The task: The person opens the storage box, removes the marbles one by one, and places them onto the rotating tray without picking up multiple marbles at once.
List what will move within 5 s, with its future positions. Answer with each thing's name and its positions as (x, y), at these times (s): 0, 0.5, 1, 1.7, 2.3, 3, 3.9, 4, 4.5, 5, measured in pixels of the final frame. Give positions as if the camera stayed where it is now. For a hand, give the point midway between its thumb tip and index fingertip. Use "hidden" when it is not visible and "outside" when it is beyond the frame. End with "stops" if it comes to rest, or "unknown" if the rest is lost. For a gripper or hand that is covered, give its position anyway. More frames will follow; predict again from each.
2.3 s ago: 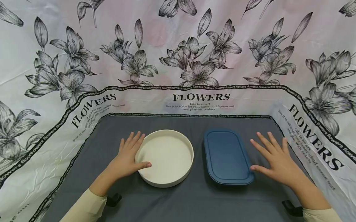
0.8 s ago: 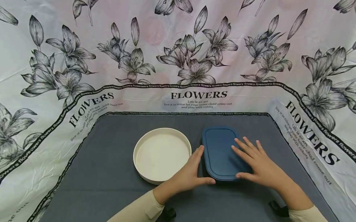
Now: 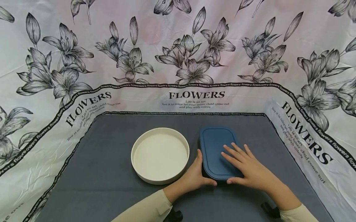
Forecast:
blue storage box lid: (222, 154) (222, 153) (222, 152) (222, 152) (220, 150) (220, 143) (241, 129) (246, 129) (261, 127) (268, 133)
right hand: (227, 166) (222, 170) (220, 172) (220, 175) (226, 168) (235, 154) (264, 142) (268, 140) (284, 139) (291, 141)

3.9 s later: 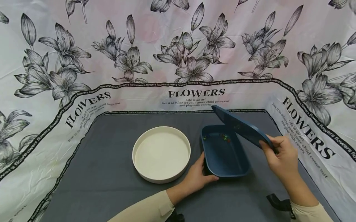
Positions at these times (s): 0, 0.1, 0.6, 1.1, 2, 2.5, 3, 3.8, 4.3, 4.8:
blue storage box lid: (242, 127) (247, 127) (262, 124) (269, 130) (268, 140) hidden hidden (263, 148) stops
left hand: (215, 161) (215, 161) (215, 161) (215, 161) (214, 162) (214, 162) (215, 162) (215, 162) (213, 160) (210, 152)
right hand: (265, 139) (270, 137) (286, 135) (293, 138) (288, 146) unknown

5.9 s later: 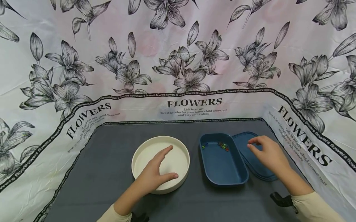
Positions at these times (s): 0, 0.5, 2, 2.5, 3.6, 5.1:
yellow-green glass marble: (203, 147) (203, 147) (203, 147) (203, 147) (202, 148) (185, 137)
left hand: (179, 159) (152, 160) (136, 166) (138, 167) stops
right hand: (249, 145) (241, 139) (211, 141) (208, 143) (204, 148) (191, 136)

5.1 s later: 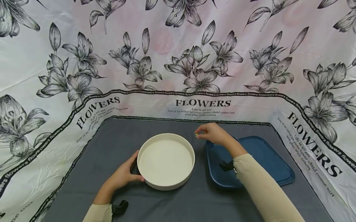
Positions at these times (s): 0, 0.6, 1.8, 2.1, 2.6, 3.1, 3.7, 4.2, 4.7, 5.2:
yellow-green glass marble: (196, 136) (175, 138) (161, 148) (161, 155) stops
right hand: (198, 136) (178, 138) (164, 147) (168, 141) (190, 133) (208, 135) (214, 141) (214, 144) (214, 145) (212, 147)

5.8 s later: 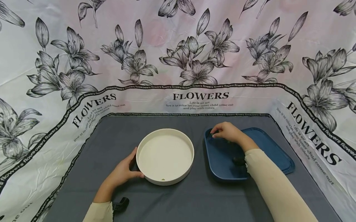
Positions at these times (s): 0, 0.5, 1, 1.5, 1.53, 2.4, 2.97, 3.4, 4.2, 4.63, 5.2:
dark green glass marble: (212, 135) (206, 130) (192, 127) (175, 130) (174, 130) (158, 138) (168, 177) stops
right hand: (214, 135) (207, 130) (193, 127) (178, 130) (176, 130) (161, 137) (161, 140) (173, 130) (205, 129) (212, 132) (215, 136)

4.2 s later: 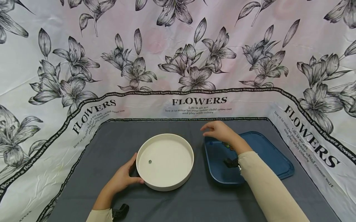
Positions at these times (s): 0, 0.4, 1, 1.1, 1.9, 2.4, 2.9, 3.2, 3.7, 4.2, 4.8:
blue glass marble: hidden hidden hidden hidden hidden (212, 141) (209, 137) (206, 136) (195, 133) (181, 134) (166, 137)
right hand: (203, 133) (211, 136) (214, 140) (214, 141) (212, 144) (213, 140) (211, 137) (208, 135) (196, 133) (183, 134) (169, 137)

